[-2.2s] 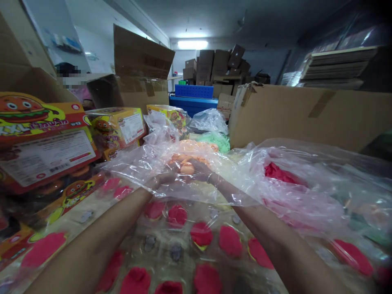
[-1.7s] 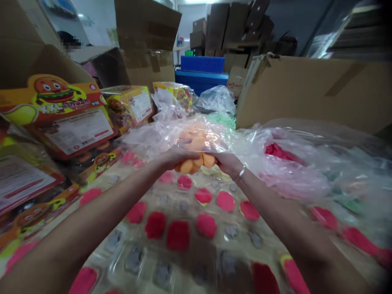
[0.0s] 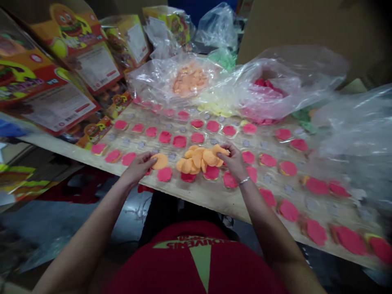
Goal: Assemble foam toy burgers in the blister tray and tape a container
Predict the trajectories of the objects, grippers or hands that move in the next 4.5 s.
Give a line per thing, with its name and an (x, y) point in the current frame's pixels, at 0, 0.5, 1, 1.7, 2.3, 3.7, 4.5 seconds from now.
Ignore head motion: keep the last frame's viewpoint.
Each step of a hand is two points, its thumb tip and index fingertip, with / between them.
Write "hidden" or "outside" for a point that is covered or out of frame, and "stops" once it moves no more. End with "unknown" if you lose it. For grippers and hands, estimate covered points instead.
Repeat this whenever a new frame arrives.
orange foam bun slice: (160, 162) (165, 175) stops
orange foam bun slice: hidden hidden (171, 148) (180, 140) (181, 141) hidden hidden
left hand: (162, 158)/(161, 158) (162, 173)/(165, 170) (170, 146)/(167, 146) (176, 139)/(180, 136) (179, 142)/(181, 142) (192, 162)/(194, 147) (171, 181)/(171, 173)
right hand: (217, 153)/(220, 147) (194, 149)/(192, 140) (172, 146)/(171, 139) (213, 144)/(207, 142) (208, 156)/(207, 148) (220, 149)/(219, 141) (261, 189)/(258, 183)

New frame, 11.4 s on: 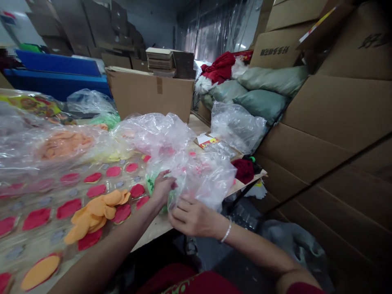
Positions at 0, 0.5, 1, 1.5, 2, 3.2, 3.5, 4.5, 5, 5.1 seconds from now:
clear plastic bag of green foam lettuce: (191, 180) (183, 187) (167, 185) (156, 188) (165, 189) (170, 186) (168, 189) (161, 190) stops
left hand: (177, 177)/(169, 170) (167, 180)/(168, 180) (147, 183)/(154, 180) (150, 212)/(138, 193) (149, 169)/(147, 168) (136, 169)/(133, 166) (153, 179)/(153, 173) (157, 180)/(158, 178) stops
right hand: (177, 224)/(175, 223) (193, 189)/(194, 175) (175, 178)/(177, 173) (158, 165)/(159, 165) (156, 175)/(146, 174) (159, 189)/(160, 193) (163, 186)/(162, 187) (164, 180)/(164, 180) (159, 177)/(161, 176) (159, 178)/(161, 177)

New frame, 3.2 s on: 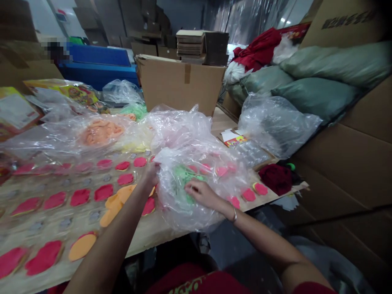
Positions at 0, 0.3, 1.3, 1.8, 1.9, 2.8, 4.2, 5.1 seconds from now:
clear plastic bag of green foam lettuce: (195, 186) (193, 189) (185, 188) stops
bunch of green foam lettuce pieces: hidden hidden (183, 173) (181, 172) (181, 173) (181, 181) outside outside
green foam lettuce piece: hidden hidden hidden hidden hidden hidden (59, 258) (30, 272)
left hand: (161, 164)/(159, 160) (179, 178)/(180, 172) (181, 177)/(181, 174) (180, 173)/(179, 171) (180, 176)/(178, 173) (177, 169)/(181, 170) outside outside
right hand: (185, 190)/(185, 194) (187, 184)/(186, 185) (187, 177)/(186, 176) (182, 173)/(184, 172) (182, 174)/(183, 173) (181, 176)/(182, 171) (63, 255)/(64, 257) (40, 266)/(31, 265)

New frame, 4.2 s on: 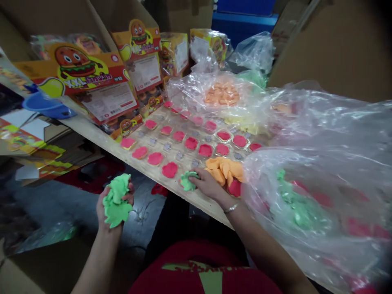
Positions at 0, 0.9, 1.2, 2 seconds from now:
orange foam bun slice: (189, 177) (189, 177) (183, 175) (171, 170)
bunch of green foam lettuce pieces: (118, 200) (132, 201) (135, 198) (148, 194)
green foam lettuce piece: (189, 180) (166, 170) (163, 169) (163, 168)
left hand: (111, 187)/(120, 177) (129, 190)/(138, 187) (132, 187)/(140, 185) (147, 184)/(155, 183)
right hand: (188, 178)/(187, 179) (168, 169)/(165, 165) (169, 168)/(165, 162) (173, 171)/(171, 168)

